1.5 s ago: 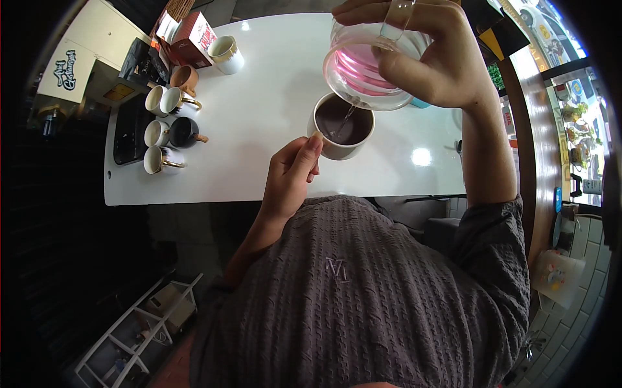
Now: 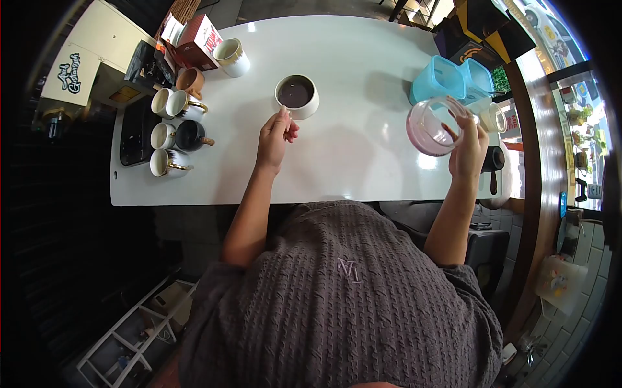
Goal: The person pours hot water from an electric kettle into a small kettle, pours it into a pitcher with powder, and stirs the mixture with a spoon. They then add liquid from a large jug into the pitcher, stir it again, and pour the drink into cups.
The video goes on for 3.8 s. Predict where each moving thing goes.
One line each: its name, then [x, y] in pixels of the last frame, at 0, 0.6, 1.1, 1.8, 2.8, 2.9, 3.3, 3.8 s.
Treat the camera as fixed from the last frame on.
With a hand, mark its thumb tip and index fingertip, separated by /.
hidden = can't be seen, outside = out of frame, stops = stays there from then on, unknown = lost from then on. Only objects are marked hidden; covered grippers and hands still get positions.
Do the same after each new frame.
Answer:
clear glass pitcher with pink liquid: [436, 126] [442, 150] [444, 151] [410, 135] [403, 138] [404, 139] [404, 140] [398, 134]
rounded cream mug: [297, 97] [292, 88] [289, 88] stops
straight-sided cream mug: [163, 103] [163, 103] [163, 103] [163, 103] [163, 102] [163, 101] [159, 97] [161, 69]
left hand: [283, 111]/[288, 128] [279, 97]/[285, 114] [278, 97]/[284, 113] [151, 103]/[158, 110] [170, 108]/[171, 105] [170, 109]/[171, 104] [162, 100]/[166, 102] [154, 95]/[163, 96]
right hand: [463, 116]/[451, 105] [470, 145]/[457, 133] [472, 145]/[458, 130] [439, 122]/[423, 114] [435, 126]/[419, 124] [433, 128]/[420, 116] [435, 128]/[419, 127] [425, 121]/[410, 114]

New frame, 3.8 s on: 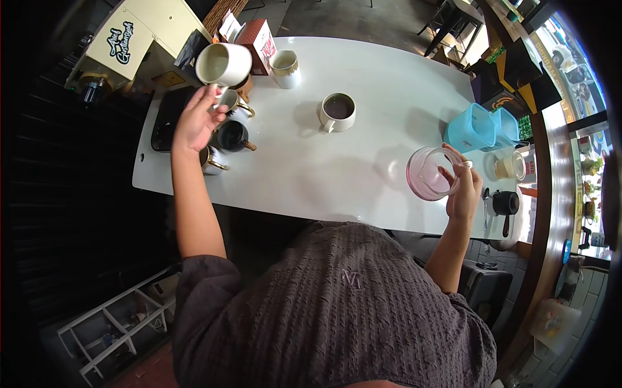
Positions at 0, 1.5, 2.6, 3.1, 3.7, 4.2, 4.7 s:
clear glass pitcher with pink liquid: [434, 173] [465, 133] [457, 123] [452, 121] [451, 122] [452, 126] [451, 129]
straight-sided cream mug: [224, 65] [404, 172] [400, 156] [397, 155] [398, 156] stops
left hand: [211, 89]/[220, 91] [377, 173]/[372, 194] [369, 157]/[367, 177] [368, 156]/[365, 177] [368, 160]/[366, 180] [365, 164]/[365, 185] [368, 167]/[366, 189]
right hand: [459, 165]/[447, 156] [478, 131]/[468, 99] [466, 126]/[456, 95] [457, 125]/[450, 98] [457, 129]/[448, 98] [456, 134]/[444, 98] [452, 139]/[443, 107]

